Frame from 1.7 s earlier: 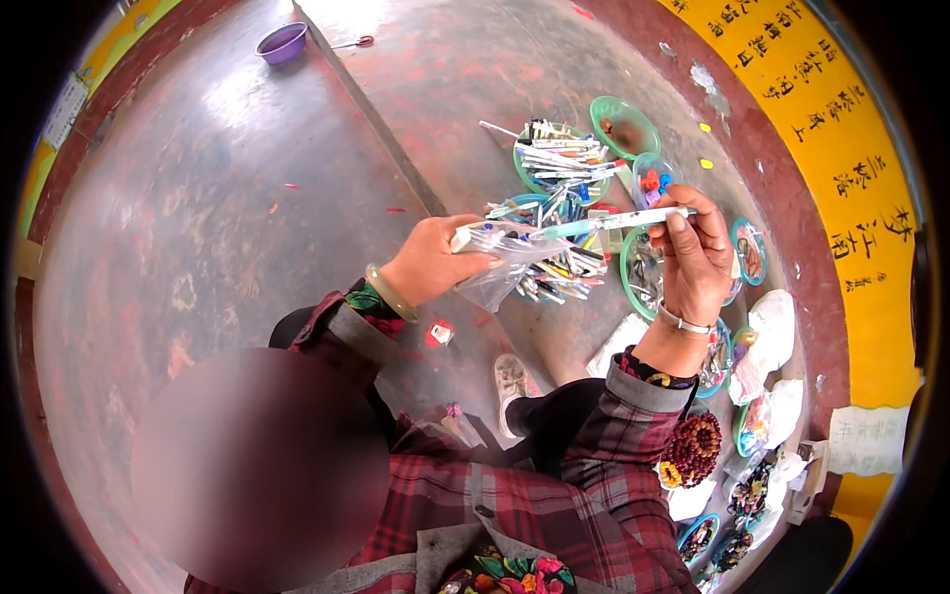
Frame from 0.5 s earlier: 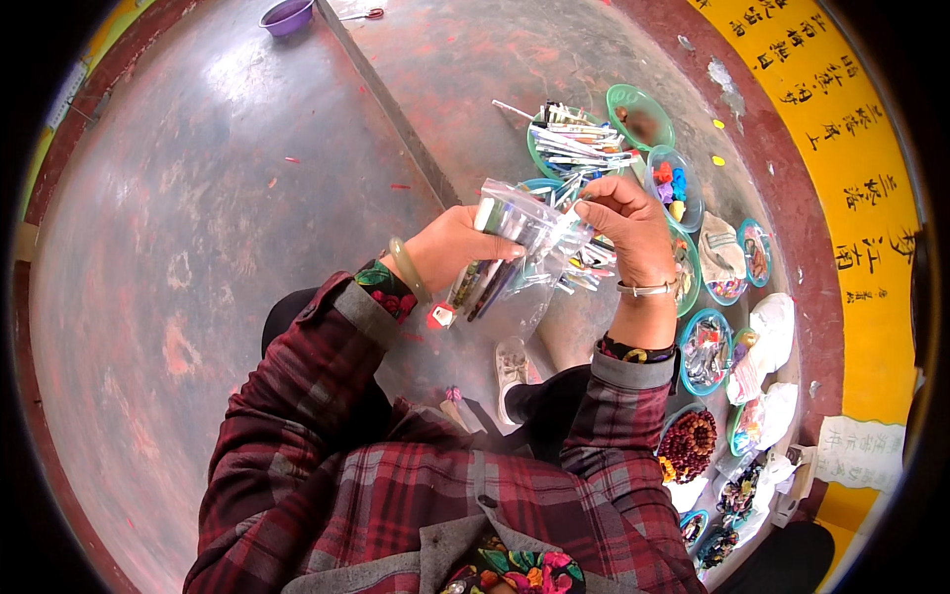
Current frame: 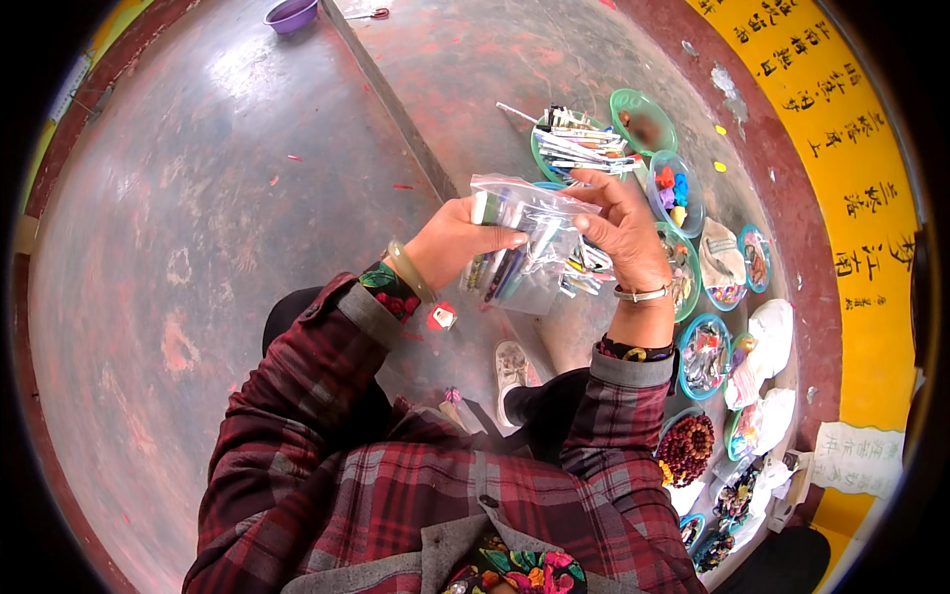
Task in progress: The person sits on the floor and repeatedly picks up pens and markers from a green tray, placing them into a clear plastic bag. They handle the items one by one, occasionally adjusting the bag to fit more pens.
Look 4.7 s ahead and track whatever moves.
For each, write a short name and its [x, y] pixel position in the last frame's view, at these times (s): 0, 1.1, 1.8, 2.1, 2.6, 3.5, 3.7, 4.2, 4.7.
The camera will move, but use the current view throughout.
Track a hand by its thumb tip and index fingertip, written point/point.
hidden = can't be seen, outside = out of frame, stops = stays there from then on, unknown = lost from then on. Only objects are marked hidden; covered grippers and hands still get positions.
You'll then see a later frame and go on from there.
clear plastic zip bag: [527, 245] [530, 230] [525, 237] [523, 240] [527, 236] [518, 238] [529, 230] [512, 207] [512, 219]
white pen with teal cap: [531, 255] [543, 242] [534, 249] [538, 245] [541, 242] hidden hidden [543, 210] [532, 231]
left hand: [519, 238]/[530, 205] [488, 183]/[526, 174] [504, 197]/[525, 187] [520, 221]/[537, 193] [524, 244]/[541, 207] [526, 240]/[538, 207] [525, 243]/[537, 210] [497, 210]/[515, 164] [507, 214]/[521, 163]
right hand: [577, 207]/[570, 183] [570, 193]/[565, 181] [570, 191]/[566, 179] [570, 193]/[563, 182] [579, 217]/[580, 196] [569, 237]/[577, 218] [571, 232]/[589, 208] [574, 226]/[594, 177] [562, 221]/[575, 201]

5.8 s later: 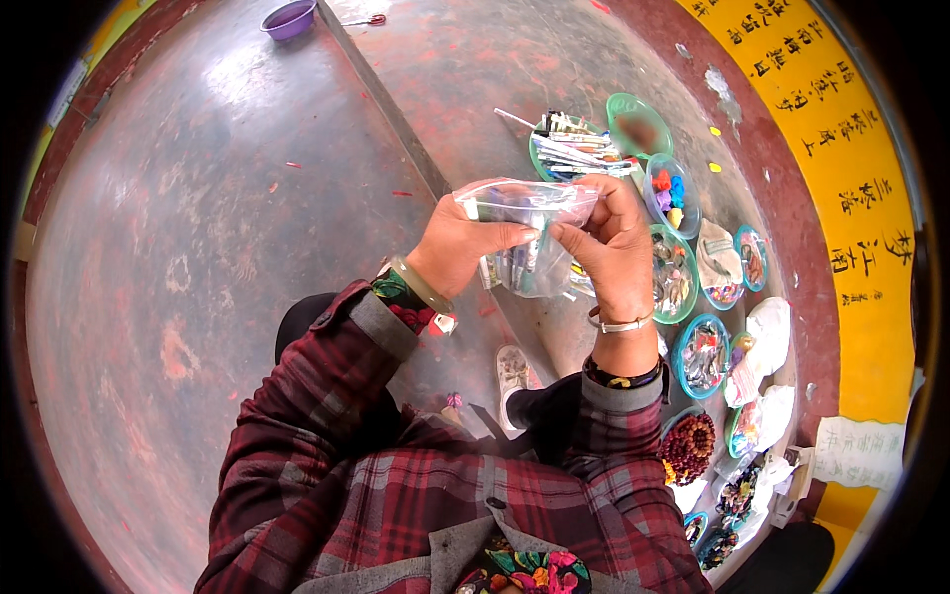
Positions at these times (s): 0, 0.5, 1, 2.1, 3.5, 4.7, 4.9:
clear plastic zip bag: [527, 235] [527, 234] [530, 232] [530, 222] [520, 232] [517, 270] [521, 269]
black pen: hidden hidden hidden [617, 230] [620, 208] [592, 266] [568, 268]
left hand: [529, 235]/[536, 197] [528, 250]/[535, 200] [524, 239]/[530, 193] [521, 231]/[527, 194] [507, 240]/[520, 206] [511, 275]/[529, 247] [515, 273]/[532, 244]
right hand: [553, 227]/[574, 190] [571, 261]/[564, 226] [575, 266]/[579, 254] [639, 231]/[639, 229] [645, 243]/[640, 216] [616, 267]/[615, 250] [591, 265]/[589, 248]

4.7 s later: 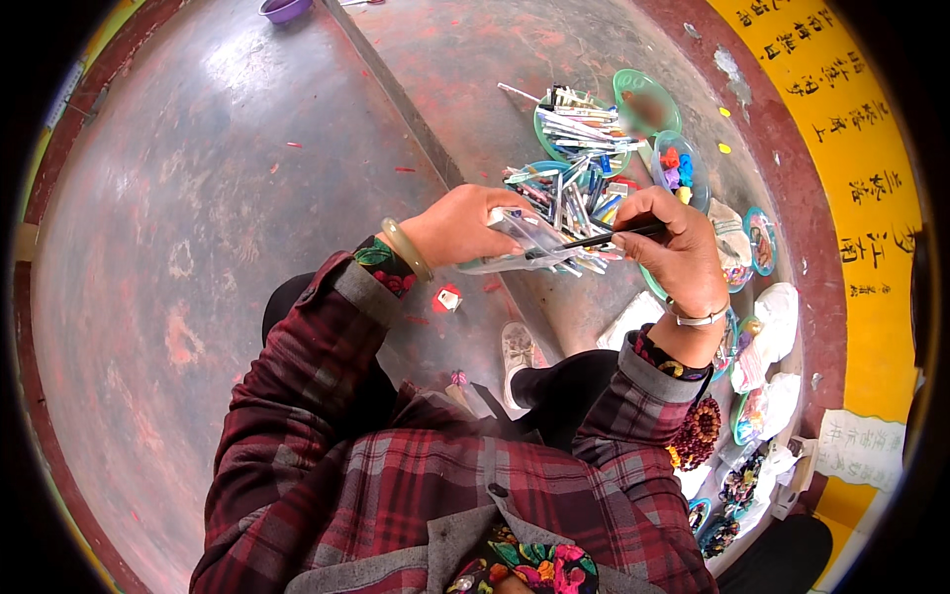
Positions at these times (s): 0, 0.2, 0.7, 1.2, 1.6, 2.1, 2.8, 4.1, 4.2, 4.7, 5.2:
clear plastic zip bag: [520, 244] [523, 243] [526, 227] [527, 217] [523, 205] [520, 198] [505, 180] [520, 192] [518, 187] [516, 185] [518, 193]
white pen with teal cap: hidden hidden hidden hidden [521, 233] [530, 212] hidden hidden hidden hidden hidden
black pen: [597, 239] [572, 241] [539, 237] [527, 240] [547, 228] [553, 214] [525, 174] [533, 197] [529, 195] [526, 190] [527, 198]
left hand: [513, 248]/[532, 220] [517, 246]/[534, 216] [527, 226]/[543, 192] [530, 224]/[544, 184] [519, 206]/[535, 167] [509, 175]/[524, 138] [479, 136]/[507, 121] [498, 161]/[515, 147] [497, 157]/[512, 141] [499, 156]/[513, 138] [502, 166]/[518, 151]
right hand: [622, 241]/[621, 223] [596, 238]/[594, 220] [589, 231]/[585, 187] [596, 228]/[582, 196] [590, 203]/[587, 159] [581, 180]/[580, 178] [550, 210]/[551, 205] [634, 200]/[631, 197] [614, 216]/[616, 216] [576, 221]/[583, 234] [699, 179]/[688, 173]

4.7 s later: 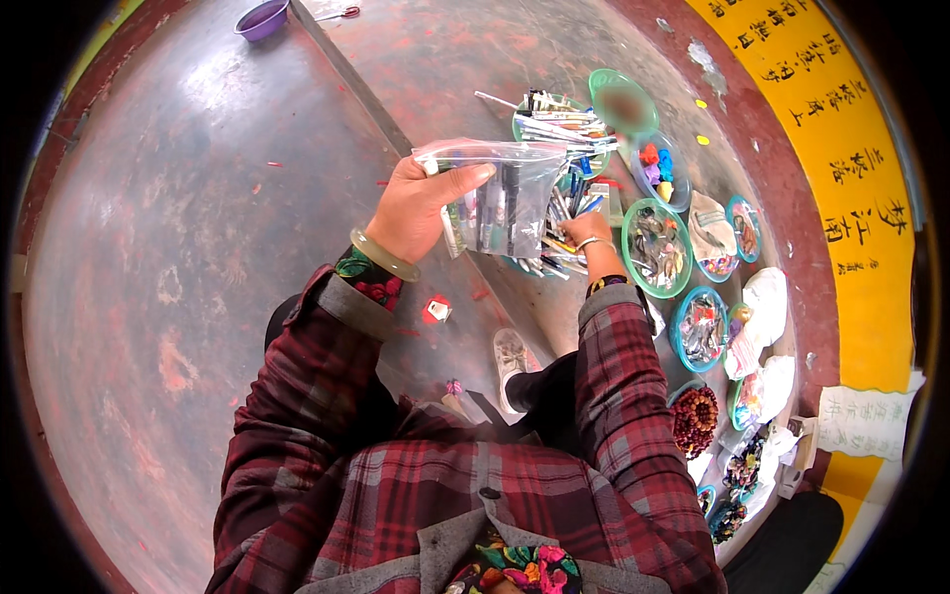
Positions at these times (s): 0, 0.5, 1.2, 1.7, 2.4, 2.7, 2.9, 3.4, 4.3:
clear plastic zip bag: [500, 196] [502, 204] [464, 175] [447, 173] [439, 184] [465, 203] [497, 220] [521, 237] [521, 244]
black pen: [511, 200] [512, 208] [481, 180] [462, 177] [455, 188] [480, 210] hidden hidden hidden
light blue pen: hidden [642, 178] hidden hidden [540, 157] [586, 137] [627, 144] [634, 202] [599, 197]
left hand: [482, 168]/[495, 150] [486, 179]/[501, 162] [444, 142]/[456, 127] [426, 147]/[440, 130] [421, 164]/[433, 146] [455, 179]/[468, 164] [494, 201]/[506, 185] [521, 225]/[534, 212] [523, 235]/[532, 216]
right hand: [560, 224]/[568, 236] [680, 175]/[669, 169] [633, 177]/[622, 176] [556, 177]/[560, 174] [546, 164]/[552, 165] [604, 137]/[600, 140] [678, 166]/[670, 157] [709, 190]/[691, 175] [673, 179]/[657, 164]

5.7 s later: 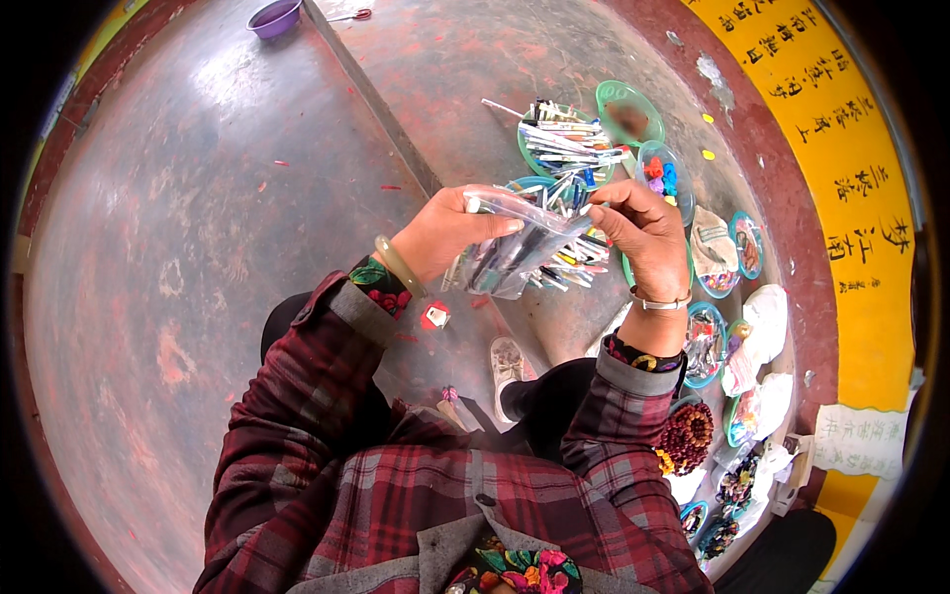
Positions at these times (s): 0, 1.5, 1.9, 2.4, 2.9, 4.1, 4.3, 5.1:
clear plastic zip bag: [517, 241] [516, 214] [523, 220] [517, 214] [514, 217] [514, 217] [521, 220] [510, 229]
cream white pen: hidden hidden hidden hidden hidden [626, 175] [652, 182] [557, 235]
left hand: [513, 225]/[529, 212] [479, 182]/[498, 168] [494, 188]/[514, 174] [491, 185]/[510, 178] [495, 190]/[512, 191] [500, 192]/[513, 192] [501, 197]/[513, 196] [501, 199]/[512, 197]
right hand: [594, 210]/[593, 205] [571, 195]/[566, 192] [575, 193]/[569, 189] [570, 193]/[563, 192] [581, 206]/[573, 205] [601, 204]/[600, 200] [618, 177]/[614, 170] [548, 241]/[548, 223]

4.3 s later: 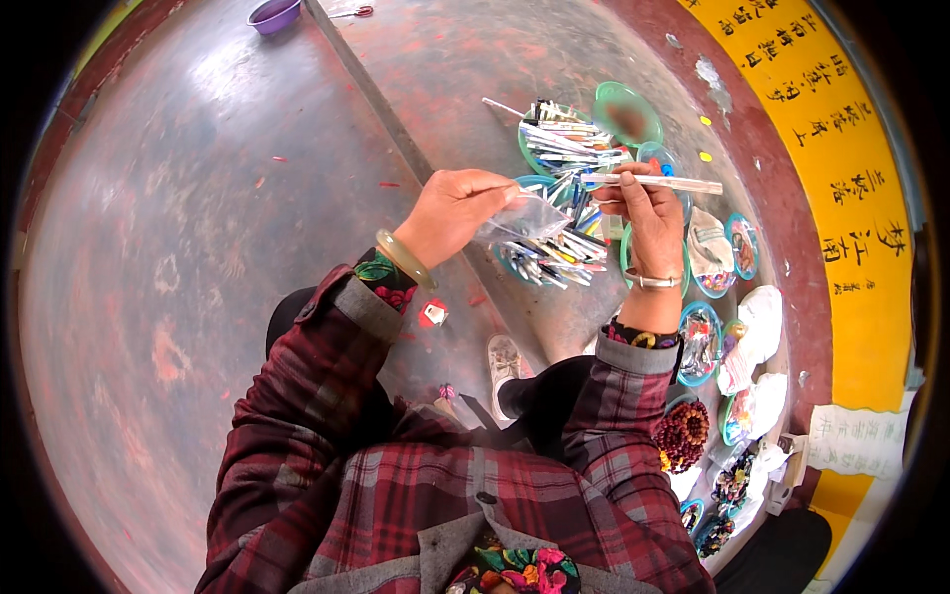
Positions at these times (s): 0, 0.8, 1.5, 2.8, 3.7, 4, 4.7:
clear plastic zip bag: [525, 217] [515, 226] [514, 222] [498, 207] [497, 211] [496, 212] [490, 207]
cream white pen: [653, 181] [562, 231] hidden hidden hidden hidden hidden
orange-brown pen: hidden hidden hidden hidden [617, 192] [634, 197] [566, 184]
left hand: [506, 194]/[518, 193] [506, 196]/[517, 194] [501, 201]/[513, 200] [488, 173]/[499, 177] stops
right hand: [620, 176]/[616, 169] [552, 237]/[554, 220] [548, 235]/[539, 225] [581, 236]/[580, 231] [633, 190]/[628, 190] [673, 183]/[658, 180] [595, 218]/[580, 178]

